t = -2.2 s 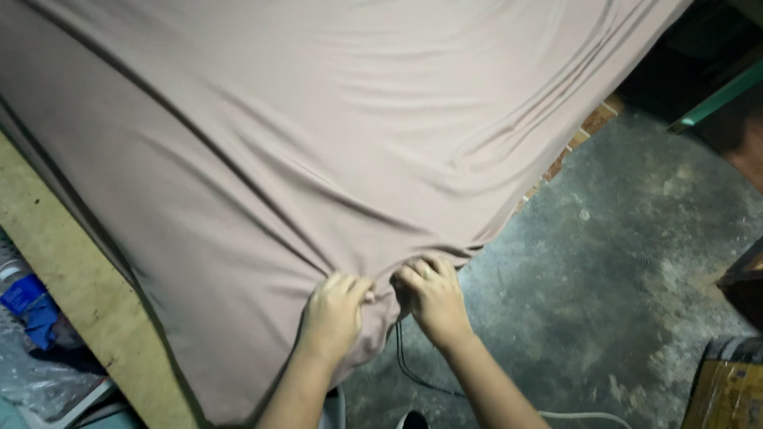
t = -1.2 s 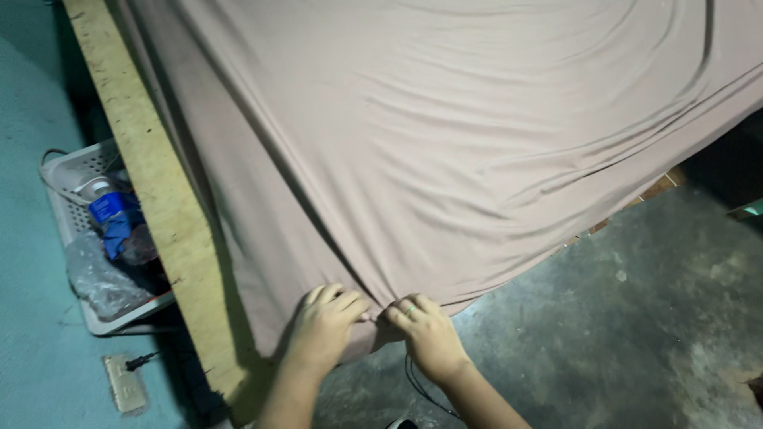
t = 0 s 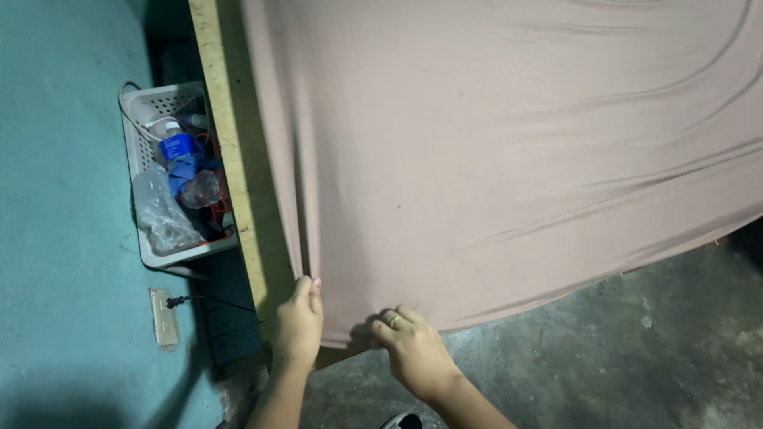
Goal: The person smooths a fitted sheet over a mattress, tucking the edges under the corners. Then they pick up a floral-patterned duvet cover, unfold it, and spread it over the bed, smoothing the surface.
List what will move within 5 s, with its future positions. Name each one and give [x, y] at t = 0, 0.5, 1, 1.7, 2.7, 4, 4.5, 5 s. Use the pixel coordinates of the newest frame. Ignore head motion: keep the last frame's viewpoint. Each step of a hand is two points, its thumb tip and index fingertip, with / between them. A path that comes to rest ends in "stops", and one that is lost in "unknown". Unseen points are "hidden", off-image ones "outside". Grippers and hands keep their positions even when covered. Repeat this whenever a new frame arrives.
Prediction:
dusty pink fitted sheet: [501, 143] [493, 152] [490, 163] [492, 171] [630, 50] [595, 15] outside [622, 26]
green and blue patterned mattress: hidden hidden hidden hidden [476, 274] [501, 179] [487, 198] [481, 203]
left hand: [316, 279]/[317, 290] [313, 261]/[316, 274] [322, 322]/[321, 309] [341, 265]/[328, 286] [425, 203]/[454, 186] [468, 119]/[456, 90] [465, 98]/[450, 99] [483, 85]/[467, 107]
right hand: [391, 339]/[374, 327] [356, 344]/[341, 320] [346, 383]/[341, 377] [418, 334]/[426, 344] [555, 273]/[531, 268] [547, 170]/[544, 153] [547, 213]/[565, 188] [530, 227]/[530, 200]

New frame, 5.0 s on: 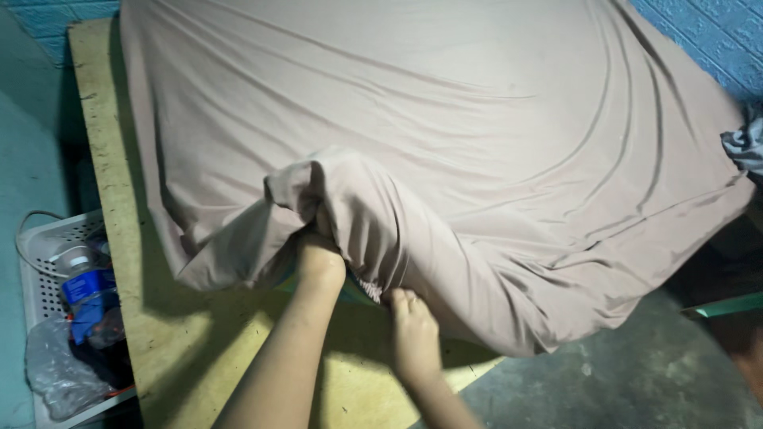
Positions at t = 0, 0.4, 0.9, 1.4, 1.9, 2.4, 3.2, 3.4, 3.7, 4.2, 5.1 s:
dusty pink fitted sheet: [441, 131] [453, 130] [408, 147] [387, 147] [301, 132] [279, 135] [277, 125] [282, 119] [271, 116] [310, 107] [321, 94]
green and blue patterned mattress: [355, 290] [379, 303] hidden hidden hidden hidden hidden hidden hidden hidden hidden
left hand: [333, 189]/[339, 201] [345, 295]/[324, 250] [279, 263]/[245, 270] [262, 299]/[217, 294] [220, 257]/[205, 260] [199, 248]/[193, 252] [178, 224]/[187, 218] [178, 238]/[185, 235] [174, 233]/[178, 231] [232, 176]/[193, 159] [211, 155]/[185, 142]
right hand: [403, 308]/[398, 282] [399, 284]/[414, 238] [389, 357]/[384, 348] [320, 285]/[304, 270] [232, 259]/[206, 246] [198, 243]/[200, 236] [159, 246]/[173, 237] [167, 249]/[195, 233] [191, 244]/[203, 230] [294, 152]/[303, 131] [283, 142]/[292, 115]

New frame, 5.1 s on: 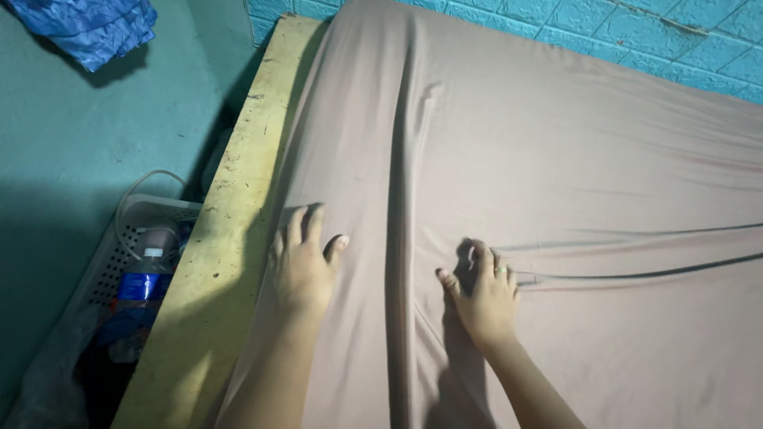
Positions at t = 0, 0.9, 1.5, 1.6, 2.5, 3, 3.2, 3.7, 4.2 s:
dusty pink fitted sheet: [536, 238] [526, 224] [508, 202] [512, 198] [486, 161] [491, 155] [486, 148] [483, 135] [477, 125]
left hand: [343, 239]/[325, 208] [335, 250]/[326, 213] [327, 224]/[362, 168] [328, 220]/[360, 166] [345, 213]/[365, 158] [388, 150]/[350, 117] [385, 141]/[355, 109] [375, 126]/[353, 97] [370, 127]/[350, 103]
right hand: [442, 270]/[474, 240] [466, 211]/[491, 203] [447, 172]/[445, 169] [438, 174]/[438, 173] [387, 111]/[413, 87] [405, 102]/[411, 99] [377, 87]/[379, 82] [406, 55]/[416, 60] [381, 48]/[400, 38]

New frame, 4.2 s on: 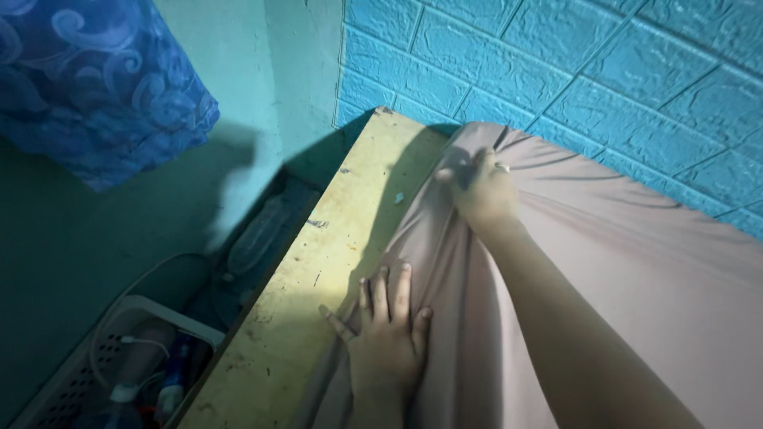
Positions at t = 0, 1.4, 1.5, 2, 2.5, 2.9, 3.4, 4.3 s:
dusty pink fitted sheet: [572, 298] [569, 302] [575, 315] [584, 339] [611, 366] [601, 383] [627, 423] outside
left hand: [425, 308]/[402, 264] [421, 294]/[401, 255] [421, 298]/[401, 260] [391, 387]/[388, 360] [346, 341]/[346, 311] [329, 403]/[320, 371] outside outside
right hand: [453, 172]/[481, 160] [420, 345]/[459, 281] [421, 335]/[454, 277] [423, 318]/[449, 266] outside/[438, 361] outside/[409, 361] outside outside

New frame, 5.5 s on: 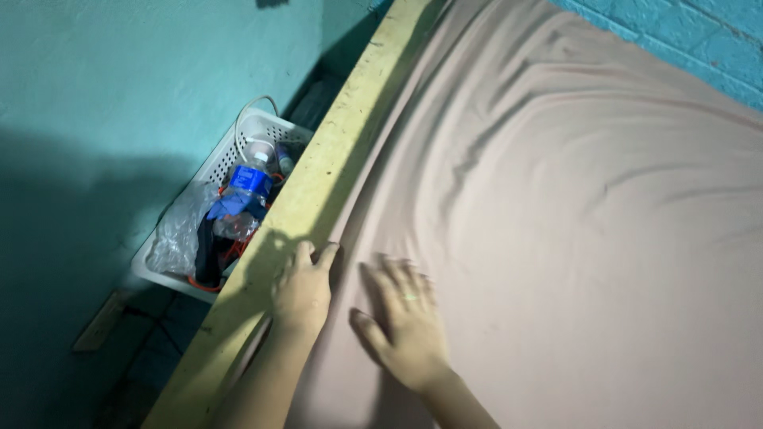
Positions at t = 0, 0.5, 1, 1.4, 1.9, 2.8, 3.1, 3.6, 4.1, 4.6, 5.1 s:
left hand: [327, 260]/[324, 240] [380, 282]/[369, 245] [505, 371]/[514, 310] outside unknown
right hand: [358, 320]/[372, 268] [378, 363]/[406, 298] outside outside unknown

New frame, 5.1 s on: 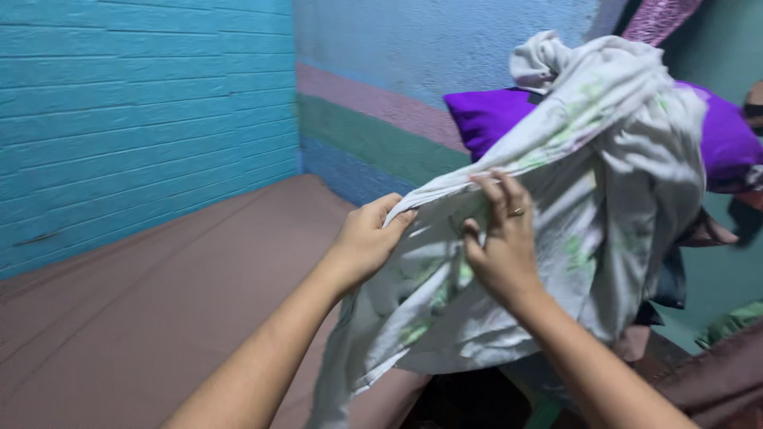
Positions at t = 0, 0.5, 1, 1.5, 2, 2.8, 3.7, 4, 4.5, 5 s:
white floral duvet cover: [554, 209] [381, 322] outside outside outside outside outside outside outside outside
left hand: [408, 213]/[408, 215] [48, 329]/[60, 319] outside outside unknown
right hand: [465, 224]/[470, 178] [437, 250]/[436, 233] [139, 389]/[116, 375] outside outside outside outside outside [64, 321]/[41, 313] outside

